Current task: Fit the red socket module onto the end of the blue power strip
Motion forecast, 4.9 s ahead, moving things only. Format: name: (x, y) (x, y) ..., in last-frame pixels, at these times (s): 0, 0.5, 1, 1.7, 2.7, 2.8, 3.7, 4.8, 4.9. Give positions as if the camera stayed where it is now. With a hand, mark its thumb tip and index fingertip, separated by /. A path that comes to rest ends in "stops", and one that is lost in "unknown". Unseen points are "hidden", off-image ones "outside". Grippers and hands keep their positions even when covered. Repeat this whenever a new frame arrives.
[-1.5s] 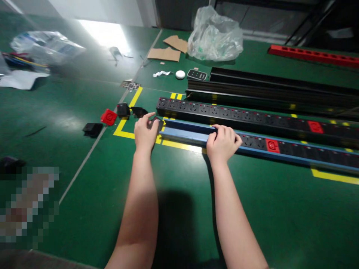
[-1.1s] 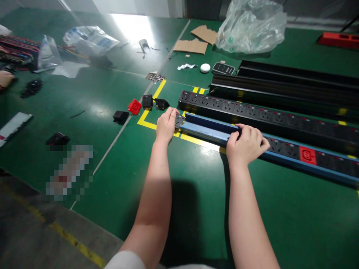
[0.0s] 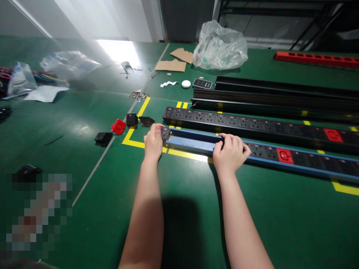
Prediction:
black socket module: (146, 121) (146, 121) (146, 121) (146, 121) (146, 121) (146, 121) (156, 128) (164, 135) (165, 135)
left hand: (157, 126)/(164, 129) (156, 126)/(162, 128) (165, 128)/(168, 127) (177, 134)/(167, 139) (158, 133)/(151, 123) (159, 132)/(153, 126) (154, 128)/(149, 119) unknown
right hand: (222, 142)/(220, 137) (222, 142)/(220, 136) (222, 142)/(220, 136) (222, 142)/(221, 136) (209, 144)/(208, 146) (211, 144)/(209, 146) (206, 145)/(207, 140) (209, 146)/(211, 137) (209, 146)/(211, 137)

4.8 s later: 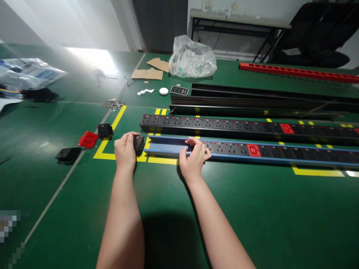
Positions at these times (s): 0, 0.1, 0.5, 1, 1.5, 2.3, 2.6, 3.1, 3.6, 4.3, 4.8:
red socket module: (88, 140) (88, 140) (88, 140) (88, 140) (88, 140) (88, 140) (88, 140) (88, 140) (88, 136) (114, 143) (114, 143)
black socket module: (141, 143) (142, 144) (142, 142) (144, 142) (145, 143) (157, 143) (166, 144) (180, 146) (183, 144) hidden hidden
black socket module: (105, 131) (105, 131) (105, 131) (105, 131) (105, 131) (105, 131) (105, 131) (105, 131) (105, 131) (121, 143) (135, 141)
right hand: (186, 149)/(188, 140) (186, 149)/(188, 140) (186, 149)/(188, 140) (185, 149)/(187, 141) (185, 149)/(186, 141) (185, 149)/(186, 141) (178, 150)/(177, 141) (173, 151)/(176, 145) (174, 149)/(178, 143) stops

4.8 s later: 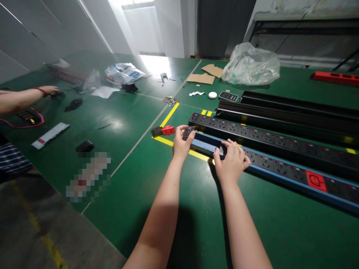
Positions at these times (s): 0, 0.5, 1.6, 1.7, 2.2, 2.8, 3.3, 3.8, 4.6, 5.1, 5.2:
red socket module: (168, 130) (168, 130) (168, 130) (168, 130) (168, 130) (168, 130) (168, 130) (168, 130) (177, 131) (187, 131) (187, 131)
black socket module: (188, 133) (181, 132) (190, 136) (191, 136) (190, 136) (190, 137) (189, 135) (216, 143) (217, 144) stops
left hand: (194, 132)/(187, 128) (185, 127)/(180, 124) (188, 128)/(189, 128) (188, 128)/(190, 128) (189, 128)/(189, 129) (187, 128)/(188, 131) (197, 133)/(190, 128) (201, 133)/(192, 133) (182, 135)/(174, 128) (191, 132)/(185, 128) (192, 132)/(185, 128)
right hand: (219, 149)/(222, 143) (219, 149)/(222, 143) (220, 148)/(223, 143) (220, 148)/(223, 143) (219, 148)/(223, 143) (219, 148)/(223, 143) (219, 148)/(223, 143) (219, 148)/(223, 139) (206, 150)/(212, 141) (209, 144)/(219, 137) (209, 144)/(218, 138)

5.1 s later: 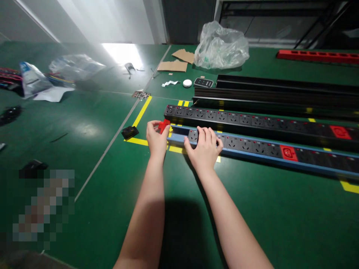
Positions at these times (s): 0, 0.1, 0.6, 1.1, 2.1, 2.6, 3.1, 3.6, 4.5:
left hand: (168, 127)/(160, 124) (169, 127)/(160, 124) (161, 123)/(156, 118) (161, 123)/(160, 125) (155, 125)/(160, 125) (155, 124)/(162, 126) stops
right hand: (187, 137)/(198, 128) (188, 137)/(197, 129) (192, 137)/(196, 129) (198, 137)/(197, 128) (204, 138)/(208, 131) (209, 137)/(207, 130) stops

